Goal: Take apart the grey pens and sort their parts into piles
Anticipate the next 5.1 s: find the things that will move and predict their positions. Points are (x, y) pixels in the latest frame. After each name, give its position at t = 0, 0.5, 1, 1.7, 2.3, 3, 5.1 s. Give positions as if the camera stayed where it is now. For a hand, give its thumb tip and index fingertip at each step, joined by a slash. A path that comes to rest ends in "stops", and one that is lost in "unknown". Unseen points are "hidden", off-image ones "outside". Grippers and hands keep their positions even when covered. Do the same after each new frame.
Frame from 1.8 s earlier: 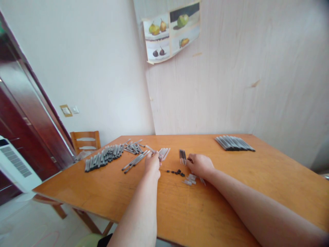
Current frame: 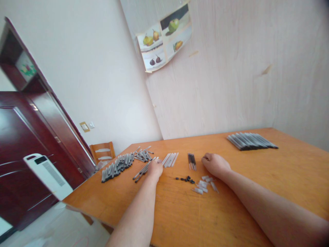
left hand: (160, 164)/(162, 163) (162, 164)/(164, 162) (149, 163)/(149, 161) (161, 166)/(163, 167) (153, 165)/(155, 163) (153, 167)/(153, 165) unknown
right hand: (204, 159)/(205, 163) (204, 159)/(206, 164) (204, 160)/(206, 164) (204, 160)/(207, 165) (204, 160)/(207, 165) (205, 162)/(207, 165) (204, 152)/(207, 156)

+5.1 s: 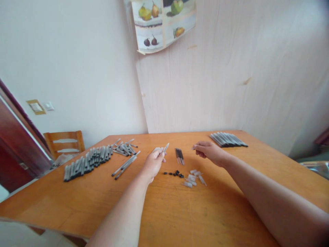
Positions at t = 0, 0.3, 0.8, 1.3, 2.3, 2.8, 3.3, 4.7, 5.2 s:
grey pen: hidden (162, 150) (158, 152) (160, 151) (164, 150) (163, 150) (163, 151) (160, 152) (155, 152)
clear pen cap: (194, 148) (193, 164) (193, 168) (192, 167) hidden hidden hidden hidden hidden
right hand: (195, 147)/(196, 151) (194, 165)/(194, 164) (196, 168)/(195, 169) (193, 161)/(191, 162) (176, 161)/(178, 167) (177, 160)/(178, 167) (176, 162)/(179, 164) (177, 162)/(179, 163) (181, 164)/(181, 166)

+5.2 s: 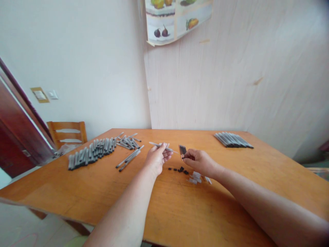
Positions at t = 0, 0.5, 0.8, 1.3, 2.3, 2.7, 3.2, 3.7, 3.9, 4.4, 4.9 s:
grey pen: (161, 147) (161, 147) (162, 147) (154, 144) (154, 143) (155, 143) (155, 149) stops
small black pen tip: (183, 158) (186, 169) (186, 170) (186, 170) hidden hidden hidden hidden hidden hidden hidden
thin black ink refill: hidden (174, 152) (176, 153) (178, 150) (187, 154) stops
left hand: (166, 144)/(167, 146) (166, 144)/(167, 147) (167, 144)/(169, 147) (160, 142)/(160, 145) (159, 147)/(157, 147) (156, 149)/(157, 149) (152, 152)/(152, 151) (154, 152)/(153, 151) (153, 151)/(152, 151) (138, 155)/(138, 153) (141, 157)/(138, 156)
right hand: (186, 161)/(186, 162) (189, 168)/(190, 170) (186, 162)/(187, 165) (188, 155)/(189, 158) (190, 156)/(193, 159) (189, 154)/(192, 158) (194, 151)/(195, 155) stops

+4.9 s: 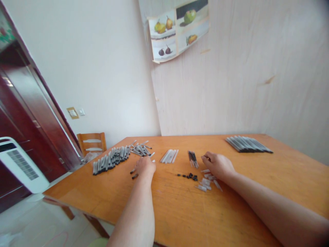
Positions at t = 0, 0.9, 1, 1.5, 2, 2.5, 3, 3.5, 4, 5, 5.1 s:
grey pen: (143, 165) (184, 160) (186, 160) (182, 163) (183, 161) (177, 154) (174, 165) (174, 160) (178, 155) (177, 153) (177, 152)
clear pen cap: hidden hidden hidden hidden (194, 157) (206, 160) (206, 170) (207, 170) hidden hidden hidden
left hand: (152, 163)/(150, 163) (187, 159)/(188, 163) (191, 161)/(191, 166) (193, 161)/(194, 165) (190, 161)/(188, 153) (178, 156)/(180, 155) (175, 151)/(175, 151) (171, 149)/(170, 150) (174, 149)/(173, 148) (181, 151)/(180, 154) (181, 151)/(180, 154)
right hand: (204, 157)/(207, 163) (192, 156)/(194, 165) (192, 156)/(194, 165) (193, 157)/(195, 165) (196, 152)/(199, 161) (208, 162)/(206, 163) (208, 166)/(205, 167) (206, 164)/(205, 166) (188, 166)/(191, 173) (190, 164)/(193, 169) (191, 163)/(194, 170)

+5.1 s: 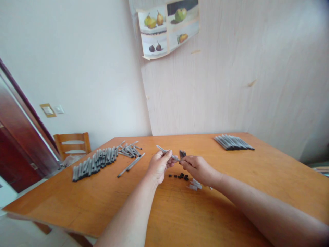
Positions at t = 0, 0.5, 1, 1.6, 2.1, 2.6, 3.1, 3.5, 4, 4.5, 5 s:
grey pen: (168, 153) (169, 154) (169, 154) (169, 154) (169, 154) (169, 153) (164, 154) (163, 154) (165, 154) (148, 152) (148, 151)
small black pen tip: hidden hidden hidden hidden hidden (183, 161) (183, 163) (184, 172) stops
thin black ink refill: hidden hidden hidden hidden hidden hidden (177, 161) (176, 160) (177, 160) (178, 157) (190, 154)
left hand: (172, 151)/(172, 154) (173, 152)/(172, 154) (173, 152)/(172, 154) (173, 152)/(172, 154) (173, 152)/(172, 155) (176, 155)/(175, 155) (171, 152)/(170, 153) (169, 152)/(169, 154) (171, 153)/(170, 154) (154, 150)/(154, 152) (157, 151)/(154, 153)
right hand: (182, 163)/(185, 170) (182, 165)/(184, 169) (181, 166)/(184, 167) (183, 165)/(184, 169) (183, 166)/(183, 166) (184, 164)/(185, 165) (185, 166)/(185, 165) (188, 173)/(189, 174) (185, 165)/(185, 167) (188, 162)/(190, 166) (195, 157)/(198, 161)

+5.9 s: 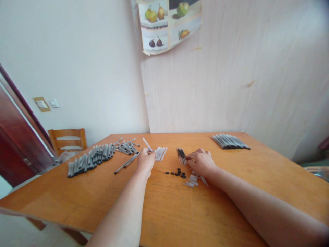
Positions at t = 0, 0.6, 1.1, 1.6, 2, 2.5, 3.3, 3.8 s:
grey pen: (148, 146) (150, 146) (153, 147) (157, 151) stops
left hand: (157, 150)/(154, 152) (157, 150)/(156, 152) (154, 156)/(153, 154) (155, 156)/(154, 156) (155, 156)/(155, 156) (157, 154)/(157, 153) (186, 162)/(186, 160) (184, 158)/(181, 159)
right hand: (190, 160)/(188, 163) (193, 157)/(189, 157) (201, 152)/(198, 152) stops

